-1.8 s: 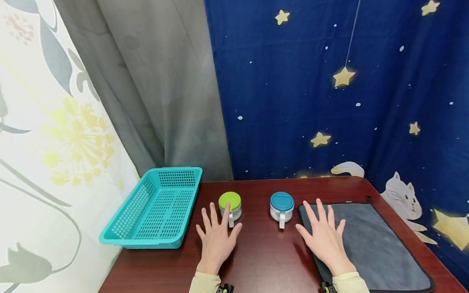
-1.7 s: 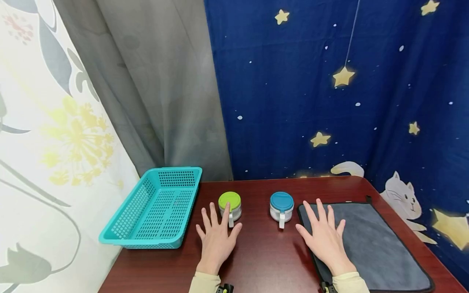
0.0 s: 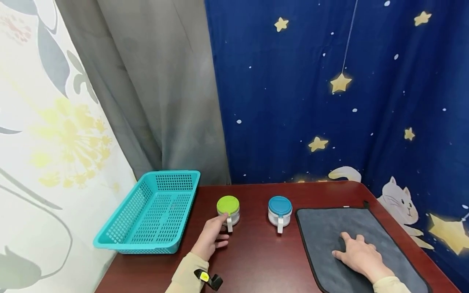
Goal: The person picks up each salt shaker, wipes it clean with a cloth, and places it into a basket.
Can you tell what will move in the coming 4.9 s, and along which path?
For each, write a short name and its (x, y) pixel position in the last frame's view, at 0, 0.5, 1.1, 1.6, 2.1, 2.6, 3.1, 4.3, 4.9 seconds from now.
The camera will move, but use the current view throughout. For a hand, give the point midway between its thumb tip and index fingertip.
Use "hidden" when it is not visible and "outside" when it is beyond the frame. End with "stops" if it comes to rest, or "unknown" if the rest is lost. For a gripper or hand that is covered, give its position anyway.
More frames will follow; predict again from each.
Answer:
green-lidded salt shaker: (229, 210) (228, 214) (229, 217) (226, 221) (231, 218) (243, 221) (242, 219) (245, 226) (239, 243)
dark gray cloth: (355, 247) (345, 245) (342, 244) (337, 235) (326, 225) (284, 228) (257, 238) (263, 238) (253, 231)
left hand: (223, 218) (223, 220) (222, 222) (221, 225) (225, 223) (236, 228) (242, 231) (241, 237) (244, 235)
right hand: (333, 248) (339, 255) (352, 243) (348, 223) (333, 208) (287, 211) (249, 221) (255, 212) (236, 224)

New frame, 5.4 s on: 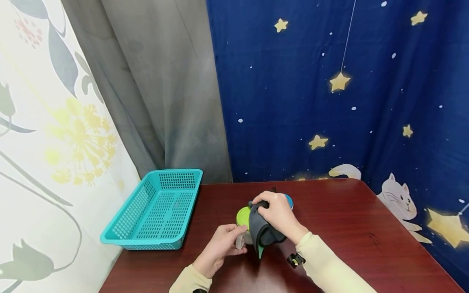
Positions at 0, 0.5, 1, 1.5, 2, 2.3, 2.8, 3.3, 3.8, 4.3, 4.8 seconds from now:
green-lidded salt shaker: (245, 222) (244, 222) (246, 241) (245, 236) (245, 223) (239, 217) (232, 208) (232, 204) (235, 205) stops
dark gray cloth: (263, 227) (262, 226) (252, 225) (253, 224) (265, 225) (256, 220) (248, 207) (241, 233) (245, 233) (252, 214) (254, 218)
left hand: (242, 232) (241, 231) (245, 235) (242, 234) (237, 230) (236, 224) (232, 216) (226, 209) (229, 211) (234, 214) (229, 213)
right hand: (251, 207) (250, 206) (235, 221) (238, 216) (248, 204) (248, 200) (236, 211) (242, 221) (246, 211) (246, 200) (249, 201)

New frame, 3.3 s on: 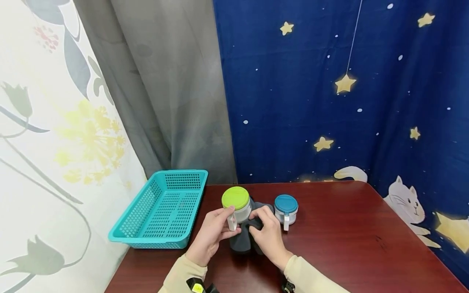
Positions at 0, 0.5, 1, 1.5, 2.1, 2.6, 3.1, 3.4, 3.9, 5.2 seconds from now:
green-lidded salt shaker: (237, 204) (240, 205) (240, 207) (240, 208) (239, 206) (239, 208) (242, 211) stops
dark gray cloth: (245, 234) (250, 233) (257, 215) (259, 219) (259, 227) (259, 224) (265, 218) (266, 219) (264, 230) (267, 222)
left hand: (231, 209) (234, 211) (239, 214) (234, 213) (231, 211) (226, 214) (230, 217) (233, 218) (228, 220) (225, 222)
right hand: (246, 221) (251, 212) (251, 201) (253, 202) (254, 206) (254, 202) (258, 194) (257, 194) (253, 205) (253, 197)

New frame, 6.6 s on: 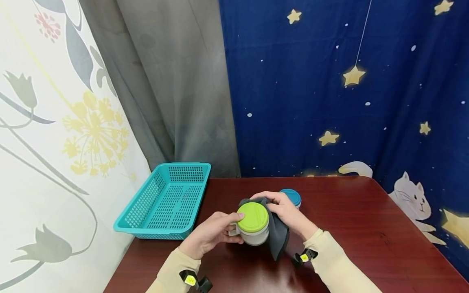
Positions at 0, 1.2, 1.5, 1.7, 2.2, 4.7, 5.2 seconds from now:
green-lidded salt shaker: (253, 223) (241, 202) (240, 205) (242, 208) (239, 202) hidden hidden
dark gray cloth: (276, 230) (254, 213) (258, 208) (258, 215) (254, 213) (327, 183) (329, 184)
left hand: (238, 223) (235, 208) (236, 214) (238, 217) (235, 208) unknown
right hand: (253, 203) (251, 202) (244, 201) (245, 197) (244, 199) (331, 177) (335, 177)

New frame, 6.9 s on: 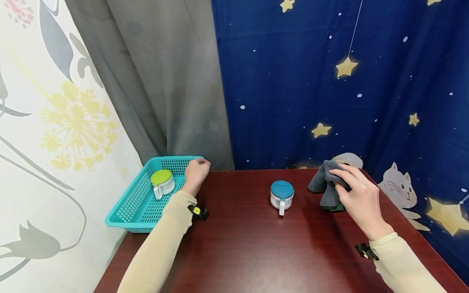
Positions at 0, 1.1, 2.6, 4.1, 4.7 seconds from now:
blue-lidded salt shaker: (282, 195) (282, 195) (280, 192) (273, 185) (267, 188)
dark gray cloth: (327, 184) (325, 192) (309, 201) (285, 204) (281, 203)
left hand: (204, 163) (268, 201) (275, 193) (267, 188) (263, 191)
right hand: (331, 176) (329, 185) (307, 194) (277, 207) (275, 199)

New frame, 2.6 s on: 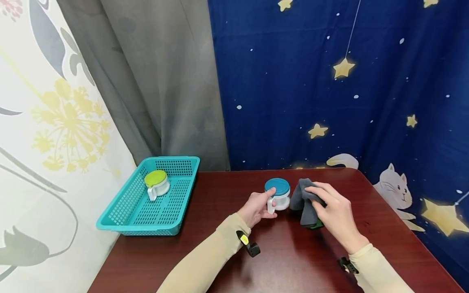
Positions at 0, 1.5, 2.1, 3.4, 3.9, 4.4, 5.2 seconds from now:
blue-lidded salt shaker: (278, 194) (271, 187) (265, 190) (260, 194) (260, 196) (261, 195) (261, 200)
dark gray cloth: (306, 203) (283, 206) (279, 205) (279, 206) (277, 211) (278, 218) (281, 210)
left hand: (272, 194) (265, 190) (261, 193) (255, 194) (252, 195) (252, 195) (249, 203)
right hand: (304, 195) (275, 209) (273, 201) (275, 195) (275, 202) (278, 207) (277, 193)

